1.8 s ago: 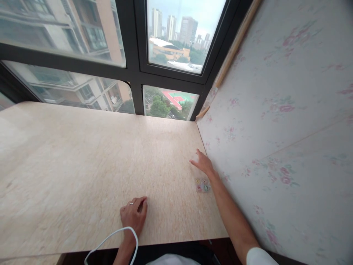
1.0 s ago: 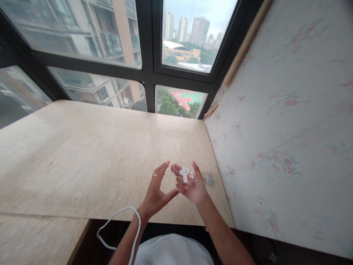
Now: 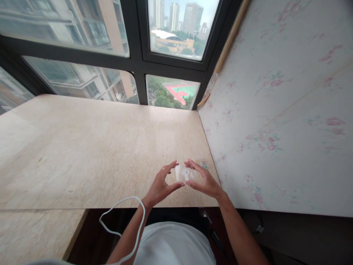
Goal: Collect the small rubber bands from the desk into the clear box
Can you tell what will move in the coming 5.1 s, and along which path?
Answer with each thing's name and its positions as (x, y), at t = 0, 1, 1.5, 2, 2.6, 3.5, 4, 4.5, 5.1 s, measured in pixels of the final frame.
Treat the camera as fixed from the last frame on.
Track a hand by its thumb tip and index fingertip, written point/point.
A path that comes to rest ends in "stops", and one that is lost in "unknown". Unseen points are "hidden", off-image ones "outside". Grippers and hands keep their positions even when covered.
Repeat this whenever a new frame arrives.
clear plastic lid with white label: (185, 174) (209, 178) (196, 170) (172, 166) (171, 170) (171, 168) (173, 169) stops
small clear plastic box: (203, 165) (202, 165) (181, 166) (170, 168) (167, 171) (169, 170) (172, 170) stops
bunch of small colored rubber bands: (204, 164) (203, 165) (182, 166) (170, 169) (166, 172) (168, 170) (171, 171) stops
left hand: (183, 184)/(177, 161) (201, 169)/(199, 155) (180, 169)/(174, 154) (168, 176)/(161, 158) (166, 179)/(159, 160) (167, 178)/(160, 161) (170, 178)/(166, 160) (168, 171)/(166, 160) (171, 173)/(167, 164)
right hand: (187, 182)/(188, 158) (209, 182)/(214, 171) (198, 176)/(201, 163) (176, 175)/(176, 157) (174, 178)/(171, 162) (174, 176)/(172, 162) (177, 176)/(174, 163) (177, 179)/(175, 161) (180, 172)/(177, 163)

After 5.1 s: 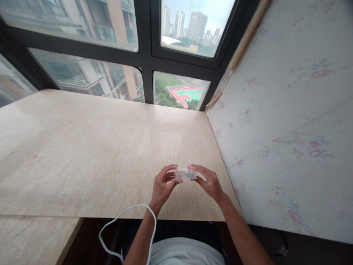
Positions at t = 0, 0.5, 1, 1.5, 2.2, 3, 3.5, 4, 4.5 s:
clear plastic lid with white label: (185, 172) (188, 173) (190, 169) (192, 173) (215, 165) (215, 164) (207, 163) (152, 158) (121, 160)
small clear plastic box: (185, 175) (188, 177) (190, 173) (192, 175) (215, 167) (215, 167) (207, 165) (153, 160) (122, 162)
bunch of small colored rubber bands: (185, 176) (188, 177) (190, 176) (192, 175) (215, 167) (214, 167) (206, 165) (166, 164) (122, 162)
left hand: (182, 179)/(177, 168) (182, 178)/(179, 171) (190, 182)/(183, 164) (192, 181)/(185, 163) (190, 176)/(188, 165) (189, 176)/(191, 171) (188, 176)/(189, 170) (151, 178)/(148, 171) (128, 183)/(131, 180)
right hand: (193, 178)/(189, 168) (196, 178)/(192, 170) (201, 174)/(196, 169) (197, 185)/(202, 161) (217, 170)/(223, 156) (217, 172)/(216, 158) (205, 168)/(210, 154) (153, 166)/(154, 150) (121, 166)/(120, 151)

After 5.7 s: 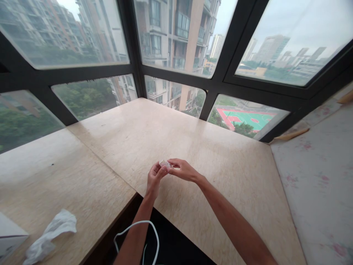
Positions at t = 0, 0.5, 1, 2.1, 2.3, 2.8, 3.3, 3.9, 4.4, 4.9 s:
clear plastic lid with white label: (165, 165) (164, 170) (170, 169) (211, 187) (222, 194) (278, 216) (286, 215) (282, 210) stops
small clear plastic box: (165, 167) (162, 172) (158, 175) (150, 153) (150, 149) (216, 183) (280, 229) (273, 223) (273, 224) (277, 228)
bunch of small colored rubber bands: hidden (164, 173) (160, 175) (155, 154) stops
left hand: (165, 166)/(165, 163) (163, 169)/(166, 165) (153, 170)/(162, 167) (156, 150)/(150, 149) (154, 148)/(148, 144) (210, 189)/(206, 173) (270, 241)/(267, 217) (268, 235)/(268, 211) (269, 238)/(266, 208) (267, 243)/(265, 212)
right hand: (167, 170)/(165, 167) (165, 174)/(162, 174) (170, 169)/(167, 165) (214, 182)/(206, 178) (230, 185)/(218, 182) (293, 214)/(275, 203) (295, 213)/(289, 207) (293, 204)/(278, 199) (293, 210)/(278, 201) (304, 220)/(292, 209)

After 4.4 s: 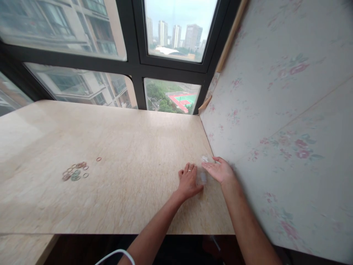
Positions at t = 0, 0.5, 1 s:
small clear plastic box: (200, 177) (201, 179) (203, 183)
left hand: (203, 188)/(199, 167) (201, 192)/(198, 170) (140, 177)/(140, 166)
right hand: (211, 159)/(206, 157) (214, 163)/(210, 158) (185, 193)/(187, 209)

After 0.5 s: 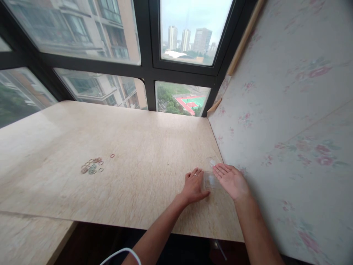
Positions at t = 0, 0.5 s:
left hand: (210, 194)/(206, 172) (150, 175)/(150, 165)
right hand: (224, 166)/(219, 161) (194, 193)/(195, 210)

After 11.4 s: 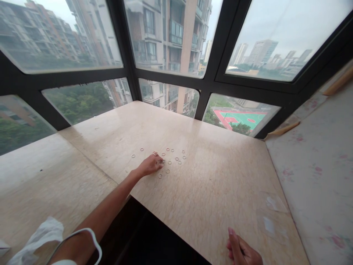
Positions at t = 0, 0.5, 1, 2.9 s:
left hand: (163, 165)/(164, 162) (163, 164)/(163, 166) (168, 158)/(167, 159) (190, 144)/(189, 142)

